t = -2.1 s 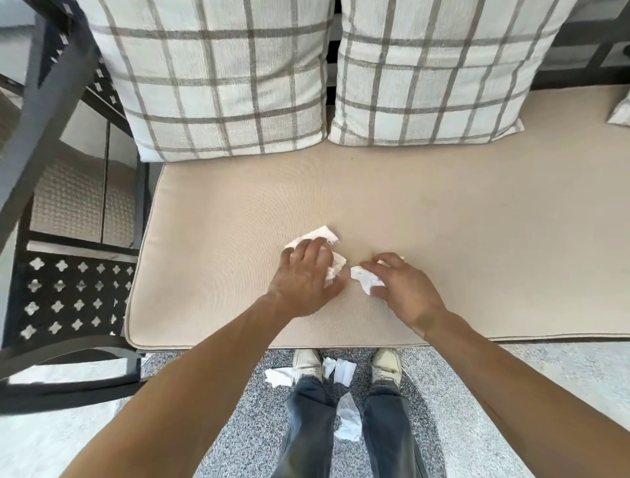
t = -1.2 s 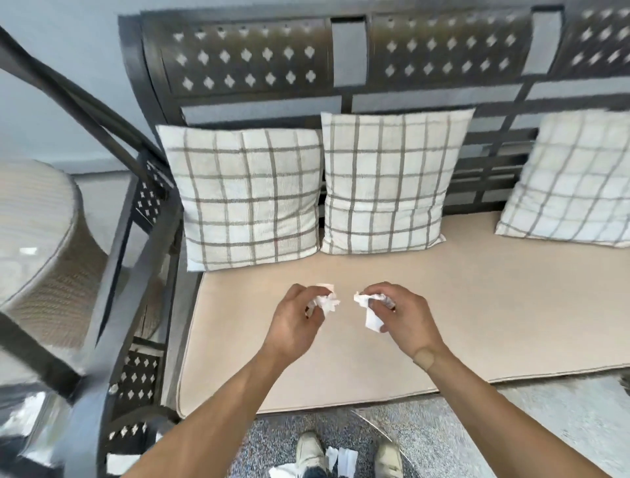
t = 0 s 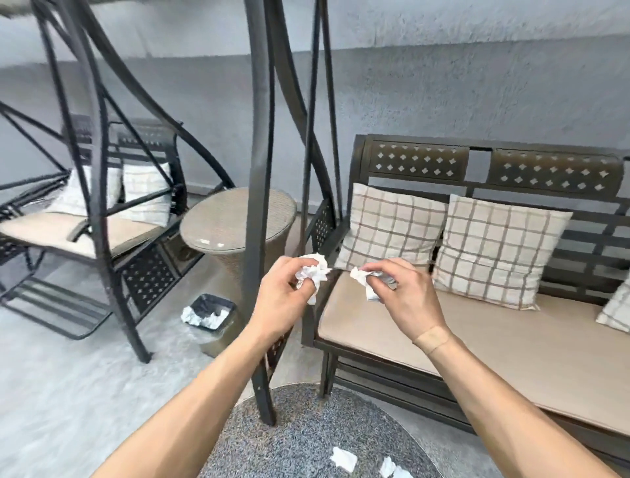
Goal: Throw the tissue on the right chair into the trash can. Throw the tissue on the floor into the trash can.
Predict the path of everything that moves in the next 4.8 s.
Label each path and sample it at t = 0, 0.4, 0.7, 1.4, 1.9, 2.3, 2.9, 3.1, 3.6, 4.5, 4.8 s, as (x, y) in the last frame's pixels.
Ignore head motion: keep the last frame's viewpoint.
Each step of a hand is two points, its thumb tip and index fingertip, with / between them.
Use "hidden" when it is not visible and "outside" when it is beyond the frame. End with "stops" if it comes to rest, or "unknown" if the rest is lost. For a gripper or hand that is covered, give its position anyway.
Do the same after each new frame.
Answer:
crumpled white tissue: (314, 272) (85, 293) (18, 290) (84, 208) (130, 201) (161, 235) (195, 306) (199, 310) (195, 288) hidden hidden
crumpled white tissue: (368, 282) (156, 280) (90, 277) (128, 211) (151, 207) (173, 239) (207, 310) (208, 311) (200, 290) hidden hidden
left hand: (303, 283)/(314, 266) (83, 304)/(88, 287) (25, 297)/(28, 281) (90, 214)/(90, 201) (132, 207)/(135, 196) (160, 240)/(164, 232) (192, 306)/(197, 303) (194, 310)/(199, 307) (194, 286)/(198, 284) (151, 261)/(172, 257) (151, 316)/(182, 311)
right hand: (364, 281)/(353, 273) (157, 280)/(144, 276) (100, 274)/(85, 271) (130, 210)/(124, 207) (153, 206)/(152, 203) (175, 238)/(176, 235) (208, 308)/(210, 305) (210, 310)/(212, 307) (205, 286)/(210, 283) (147, 282)/(167, 283) (125, 375)/(158, 386)

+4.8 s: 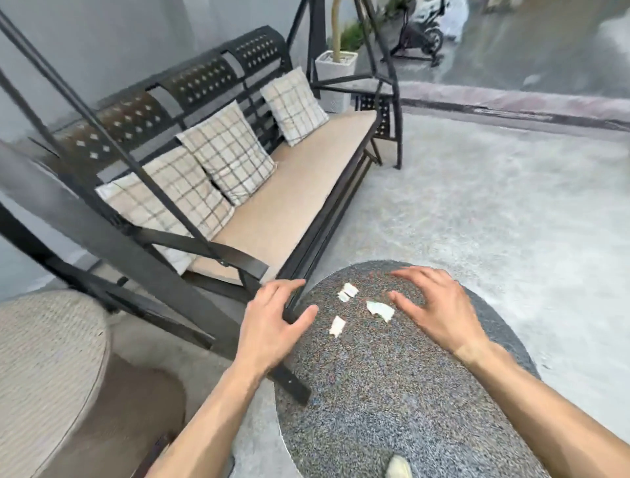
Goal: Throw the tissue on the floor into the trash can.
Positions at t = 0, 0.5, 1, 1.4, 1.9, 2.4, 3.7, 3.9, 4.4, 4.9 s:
small white tissue scrap: (344, 296) (344, 296) (344, 296) (344, 296) (344, 296) (344, 296) (340, 313) hidden hidden hidden
white tissue piece: (350, 290) (350, 290) (350, 290) (350, 290) (350, 290) (350, 290) (369, 300) (372, 304) (373, 306) hidden
left hand: (320, 302)/(310, 280) (375, 248)/(360, 234) (357, 212)/(346, 203) (350, 237)/(342, 230) (348, 292)/(340, 286) (346, 302)/(339, 294) (343, 315)/(342, 313) (343, 327)/(343, 324) (337, 340)/(341, 327) (335, 326)/(340, 325)
right hand: (396, 292)/(397, 269) (441, 246)/(440, 229) (395, 203)/(395, 192) (378, 223)/(377, 215) (369, 284)/(368, 277) (363, 298)/(361, 288) (372, 301)/(365, 299) (376, 311)/(369, 306) (394, 311)/(372, 307) (377, 306)/(373, 306)

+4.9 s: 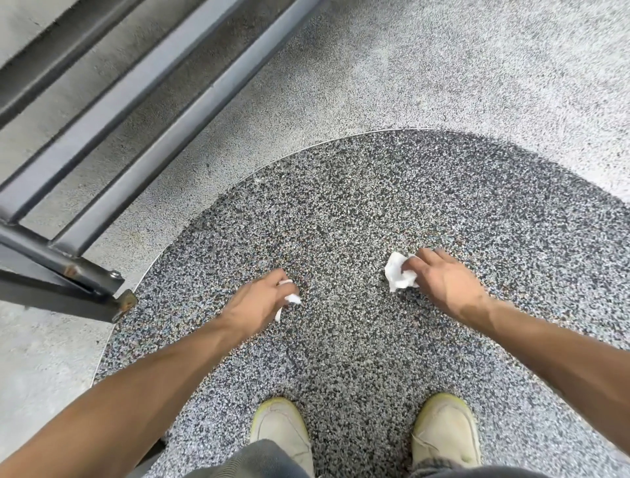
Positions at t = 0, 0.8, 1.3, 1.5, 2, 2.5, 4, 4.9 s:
folded white tissue: (287, 298) hidden hidden hidden hidden hidden hidden outside
large white tissue piece: (400, 272) hidden hidden hidden hidden hidden hidden outside

